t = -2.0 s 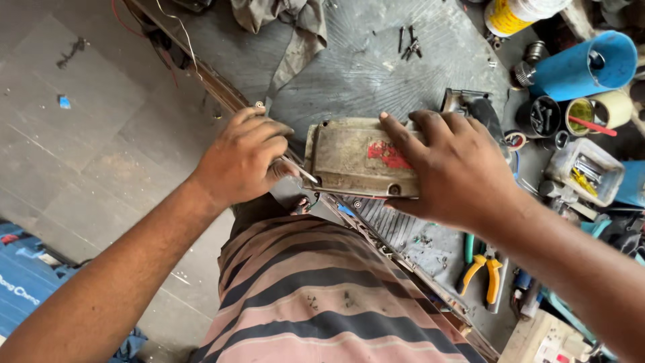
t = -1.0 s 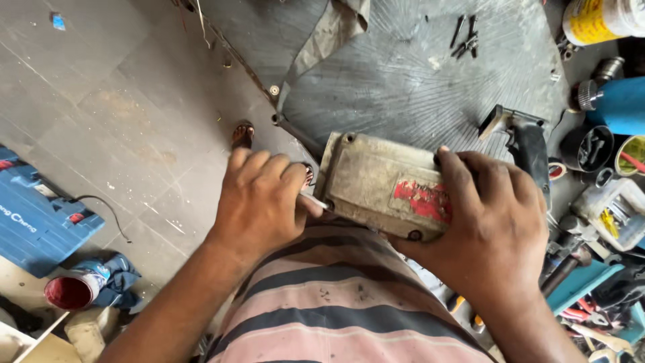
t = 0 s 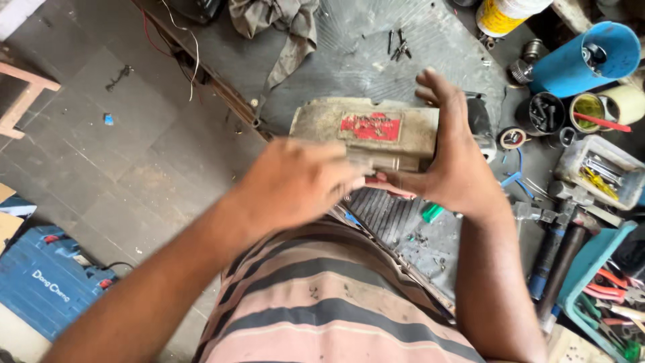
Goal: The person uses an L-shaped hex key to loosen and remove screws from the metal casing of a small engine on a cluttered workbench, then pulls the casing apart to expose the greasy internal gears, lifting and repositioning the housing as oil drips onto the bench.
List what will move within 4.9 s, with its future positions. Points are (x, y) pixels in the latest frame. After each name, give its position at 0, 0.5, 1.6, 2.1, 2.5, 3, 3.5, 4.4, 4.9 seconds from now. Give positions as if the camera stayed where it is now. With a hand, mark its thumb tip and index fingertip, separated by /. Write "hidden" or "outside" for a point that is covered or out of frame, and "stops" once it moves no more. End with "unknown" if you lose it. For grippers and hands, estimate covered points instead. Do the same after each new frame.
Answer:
silver L-shaped hex key: (353, 173) (279, 131) (359, 160) (359, 160) (358, 163) (356, 160) (336, 158) (331, 167) (328, 176)
left hand: (355, 186)/(361, 171) (277, 104)/(264, 98) (350, 163)/(367, 148) (360, 167)/(365, 151) (358, 170)/(360, 160) (347, 165)/(360, 157) (340, 175)/(320, 149) (320, 170)/(321, 163) (308, 178)/(314, 167)
right hand: (377, 179)/(426, 67) (381, 179)/(433, 102) (371, 179)/(444, 103) (371, 180)/(441, 107) (370, 178)/(440, 106) (369, 178)/(438, 111) (373, 177)/(447, 102) (375, 180)/(441, 111) (374, 183)/(433, 113)

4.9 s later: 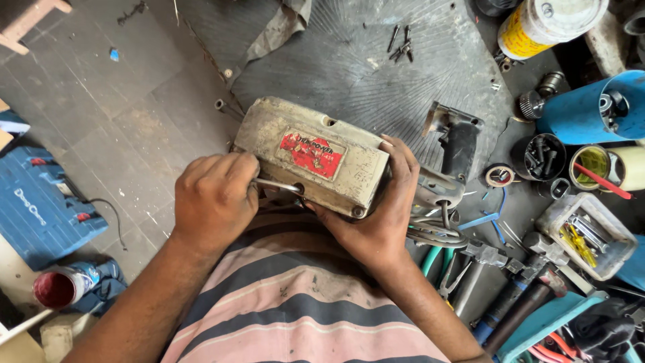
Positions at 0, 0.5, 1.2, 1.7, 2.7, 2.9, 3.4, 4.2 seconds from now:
grey and red metal machine casing with red label: (312, 158) (338, 151) (346, 131) (336, 134) (322, 137) (322, 137) (320, 135) (310, 137)
silver L-shaped hex key: (265, 183) (291, 174) (290, 104) (283, 117) (248, 119) (250, 119) (254, 128) (248, 153)
left hand: (244, 179)/(247, 170) (261, 159)/(263, 164) (279, 110)/(272, 91) (272, 113)/(262, 106) (197, 100)/(207, 92) (216, 69)/(231, 39) (256, 136)/(333, 70) (242, 134)/(316, 82)
right hand: (314, 201)/(387, 143) (328, 196)/(420, 157) (315, 180)/(410, 163) (313, 175)/(402, 171) (258, 175)/(256, 138) (280, 148)/(243, 100) (274, 147)/(221, 114) (263, 161)/(206, 158)

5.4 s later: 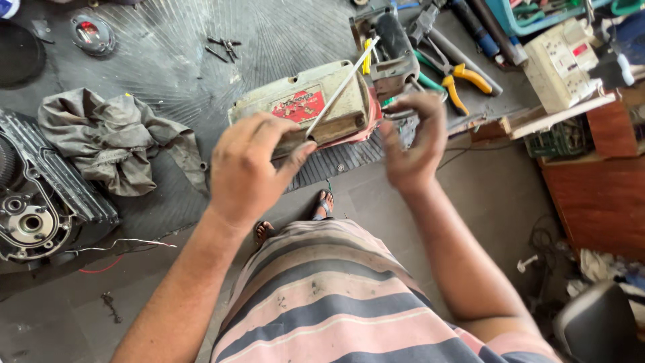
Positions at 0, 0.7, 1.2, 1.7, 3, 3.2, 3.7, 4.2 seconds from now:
silver L-shaped hex key: (342, 87) (354, 80) (385, 178) (371, 173) (324, 147) (324, 148) (329, 146) (331, 148)
left hand: (313, 147)/(291, 126) (326, 123)/(312, 120) (348, 159)/(363, 147) (367, 171)/(385, 159) (300, 171)/(293, 146) (297, 174)/(295, 151) (304, 187)/(309, 167) (306, 188)/(310, 168)
right hand: (378, 116)/(403, 90) (393, 142)/(396, 124) (420, 120)/(384, 134) (349, 179)/(347, 171) (323, 144)/(311, 141) (323, 142)/(310, 137) (331, 147)/(316, 148) (333, 147)/(319, 146)

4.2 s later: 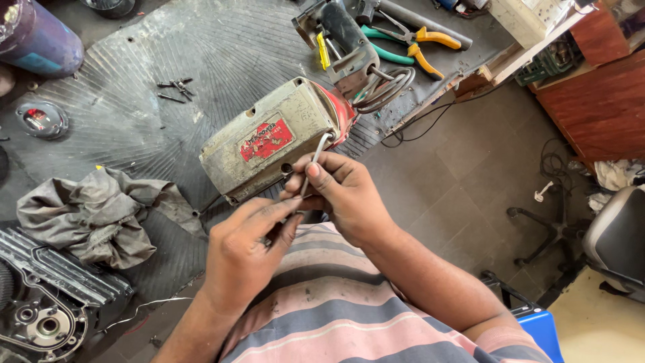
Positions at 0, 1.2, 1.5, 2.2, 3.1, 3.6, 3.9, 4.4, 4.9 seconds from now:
grey and red metal machine casing with red label: (272, 138) (282, 140) (278, 138) (278, 144) (290, 132) (278, 137) stops
silver L-shaped hex key: (310, 168) (334, 176) (341, 178) (371, 172) (315, 65) (295, 83) (282, 132) (278, 130) (290, 157)
left hand: (296, 221)/(294, 200) (295, 179)/(254, 112) (288, 181)/(255, 115) (283, 185)/(255, 119) (258, 99)/(264, 45) (268, 66)/(275, 36) (249, 149)/(232, 146) (250, 150)/(229, 127) (268, 187)/(259, 184)
right hand: (313, 167)/(299, 168) (340, 145)/(347, 200) (342, 141)/(356, 196) (346, 150)/(395, 178) (349, 53)/(341, 19) (332, 146)/(315, 67) (329, 150)/(312, 67) stops

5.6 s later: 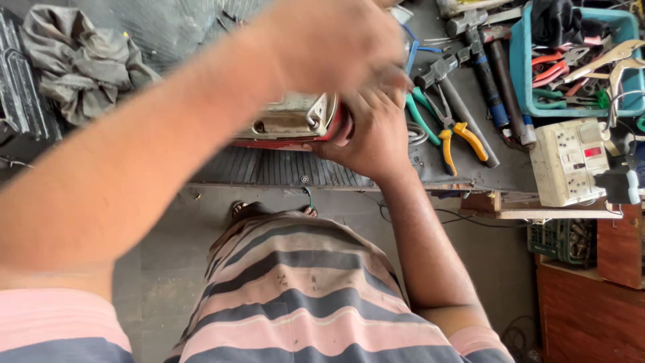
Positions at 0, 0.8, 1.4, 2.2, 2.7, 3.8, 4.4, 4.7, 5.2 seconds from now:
grey and red metal machine casing with red label: (277, 113) (268, 97) (266, 101) (266, 100) (266, 99) (261, 103) (261, 109) stops
silver L-shaped hex key: (321, 103) (266, 95) (274, 184) (268, 101) (274, 102) (262, 96) (284, 154) hidden hidden
left hand: (406, 97)/(379, 73) (284, 141)/(281, 113) (313, 129)/(290, 146) (225, 74)/(231, 79) (232, 77)/(241, 83) (230, 29)/(229, 92) (269, 107)/(278, 95) (242, 150)/(245, 145) (235, 192)/(238, 188)
right hand: (315, 149)/(336, 73) (305, 151)/(335, 70) (315, 145)/(337, 72) (304, 151)/(338, 71) (304, 151)/(338, 71) (305, 153)/(339, 71) (329, 128)/(338, 70) (330, 172)/(339, 153) (332, 175)/(333, 168)

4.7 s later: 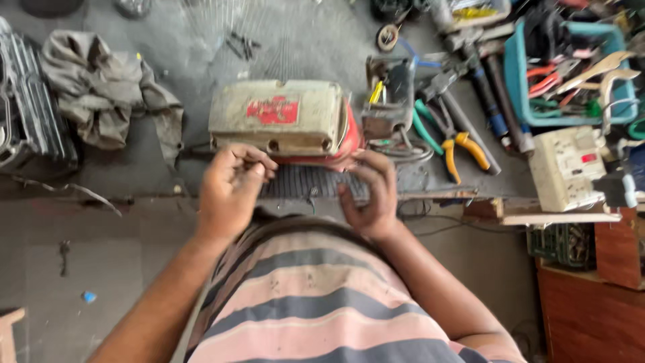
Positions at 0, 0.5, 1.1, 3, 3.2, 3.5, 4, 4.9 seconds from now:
silver L-shaped hex key: hidden hidden hidden hidden (325, 274) hidden hidden (236, 112)
left hand: (257, 166)/(260, 161) (249, 206)/(251, 202) (192, 302)/(186, 298) (295, 309)/(297, 301) (300, 323)/(301, 315) (298, 349)/(301, 335) (311, 354)/(316, 341) (268, 128)/(266, 118)
right hand: (343, 185)/(353, 167) (343, 187)/(345, 181) (364, 278)/(370, 274) unknown

